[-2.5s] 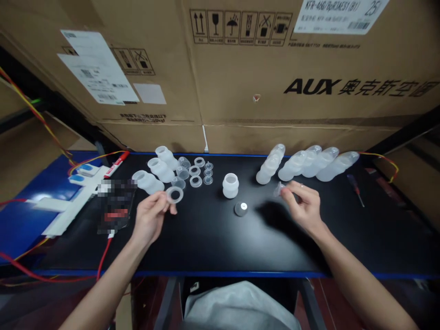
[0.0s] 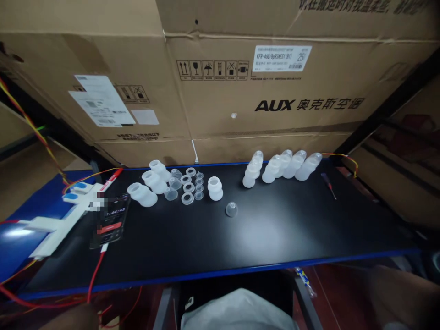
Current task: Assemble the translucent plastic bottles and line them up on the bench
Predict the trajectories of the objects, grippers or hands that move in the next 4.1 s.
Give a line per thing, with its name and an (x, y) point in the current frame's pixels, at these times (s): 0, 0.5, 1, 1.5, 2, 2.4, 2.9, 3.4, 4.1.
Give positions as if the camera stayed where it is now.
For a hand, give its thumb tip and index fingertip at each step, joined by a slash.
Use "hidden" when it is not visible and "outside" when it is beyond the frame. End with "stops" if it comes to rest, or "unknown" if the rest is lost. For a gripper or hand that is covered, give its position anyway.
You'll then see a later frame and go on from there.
white earbud: hidden hidden (192, 229) (196, 221) stops
white earbud: hidden hidden (320, 230) (289, 216) (288, 218) (288, 218) (288, 218) (294, 215) (307, 224)

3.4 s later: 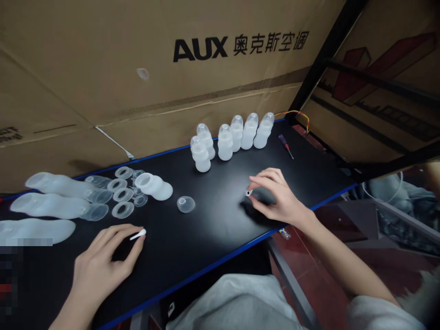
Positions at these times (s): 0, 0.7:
white earbud: (248, 192) (246, 215)
right hand: (253, 195)/(247, 178) (253, 216)/(264, 193)

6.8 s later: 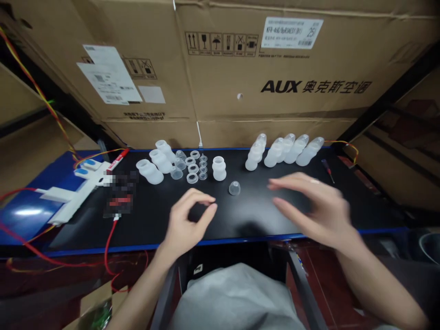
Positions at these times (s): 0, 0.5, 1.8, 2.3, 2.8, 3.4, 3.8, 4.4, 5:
translucent bottle body: (219, 169) (221, 168) (145, 183) stops
clear dome cap: (234, 188) (218, 193) (178, 182) stops
translucent bottle body: (252, 160) (252, 160) (250, 160) (234, 173) (228, 180) (233, 185) (228, 197) (221, 179) (223, 188)
clear dome cap: (257, 149) (257, 149) (258, 151) (238, 163) (241, 159) (243, 170) hidden hidden (231, 171)
translucent screw ring: (256, 153) (256, 153) (255, 155) (237, 167) (237, 164) (240, 174) (239, 188) (230, 174) (230, 183)
clear silicone nipple: hidden hidden hidden hidden (242, 159) (244, 173) (246, 183) (234, 173) (238, 169)
left hand: (218, 203)/(219, 198) (214, 196)/(218, 189) (157, 183)/(119, 175) (239, 178)/(238, 170) (232, 173)/(239, 176) (244, 185)/(241, 182) (237, 205)/(240, 191) (227, 179)/(230, 169) (233, 189)/(230, 177)
right hand: (265, 194)/(260, 182) (220, 175)/(220, 159) (248, 154)/(252, 147) (235, 166)/(237, 158) (247, 154)/(238, 152) (241, 155)/(244, 165) unknown

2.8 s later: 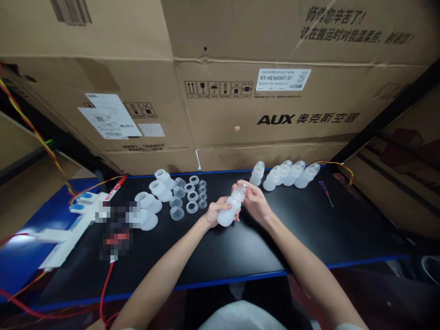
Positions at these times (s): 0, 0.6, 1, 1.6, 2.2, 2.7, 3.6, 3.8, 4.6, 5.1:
translucent bottle body: (228, 213) (234, 218) (229, 233) (221, 209) (223, 217) (221, 211) (176, 228) (169, 232) (152, 245) (135, 242)
clear dome cap: (241, 192) (243, 204) hidden hidden (231, 199) stops
translucent screw ring: (237, 197) (241, 209) (240, 225) (230, 204) (231, 215) (244, 198) (208, 221) (207, 212) (195, 225) (192, 218)
clear silicone nipple: (241, 191) (244, 207) (247, 219) (234, 202) (238, 200) (242, 197) (208, 219) (206, 210) stops
left hand: (232, 206)/(239, 206) (245, 220)/(241, 214) (239, 247)/(241, 226) (227, 212)/(229, 199) (234, 221)/(230, 206) (227, 221)/(226, 201) (186, 224)/(179, 217) (178, 226)/(171, 217) (164, 236)/(153, 230) (155, 239)/(116, 236)
right hand: (246, 190)/(237, 183) (241, 191)/(244, 198) unknown

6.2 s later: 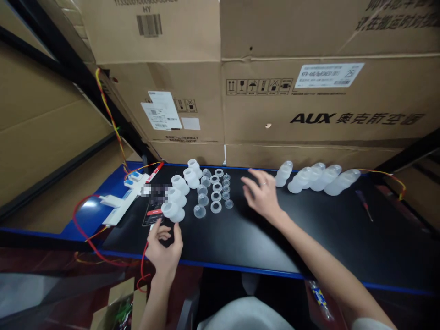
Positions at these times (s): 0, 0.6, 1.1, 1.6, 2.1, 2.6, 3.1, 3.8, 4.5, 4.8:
translucent bottle body: (283, 176) (278, 180) (252, 205) (258, 205) (256, 204) (262, 214) (249, 203) (254, 210) (254, 203) (253, 202)
clear dome cap: (287, 167) (284, 178) (261, 197) (269, 193) (269, 191) (291, 194) (284, 188) (262, 177) stops
translucent screw ring: (286, 171) (272, 185) (257, 201) (263, 199) (262, 196) (274, 202) (253, 189) (263, 200) (273, 186) (279, 183)
clear silicone nipple: hidden hidden hidden hidden hidden hidden (255, 182) (266, 197) (269, 183) (275, 181)
left hand: (176, 225)/(156, 218) (259, 205)/(260, 190) (258, 211)/(254, 193) (264, 210)/(257, 184) (268, 204)/(265, 197) (276, 204)/(273, 210) (251, 189)/(257, 191) (264, 202)/(263, 202) (257, 196)/(261, 195) (261, 200)/(258, 194)
right hand: (247, 188)/(241, 180) (274, 183)/(276, 176) (256, 203)/(258, 194) (268, 194)/(263, 189) (268, 187)/(263, 183) (270, 190)/(272, 192) (276, 187)/(278, 177) (266, 195)/(265, 196) (271, 185)/(270, 183) (278, 183)/(276, 181)

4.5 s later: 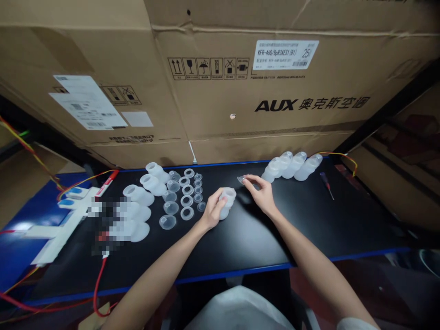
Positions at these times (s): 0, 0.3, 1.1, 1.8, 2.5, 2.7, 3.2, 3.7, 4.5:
translucent bottle body: (225, 203) (225, 202) (224, 197) (222, 196) (226, 197) (228, 185) (207, 165) (207, 170) (208, 171)
translucent screw ring: (245, 182) (250, 178) (242, 181) (240, 189) (238, 183) (237, 177) (236, 170) (230, 174) (230, 174)
clear silicone nipple: (241, 179) (246, 176) (241, 180) (239, 189) hidden hidden hidden (242, 172) (240, 173)
left hand: (228, 196)/(233, 192) (233, 198)/(230, 192) (229, 197)/(223, 190) (228, 195)/(225, 190) (236, 195)/(228, 188) (238, 184)/(230, 178) (218, 161)/(209, 163) (218, 172)/(207, 161) (240, 208)/(243, 201)
right hand: (243, 181)/(242, 178) (249, 177)/(248, 175) (241, 177)/(241, 178) (239, 181)/(238, 184) (237, 187)/(239, 179) (236, 183)/(235, 175) (234, 174)/(239, 164) (242, 171)/(238, 168) (271, 167)/(279, 158)

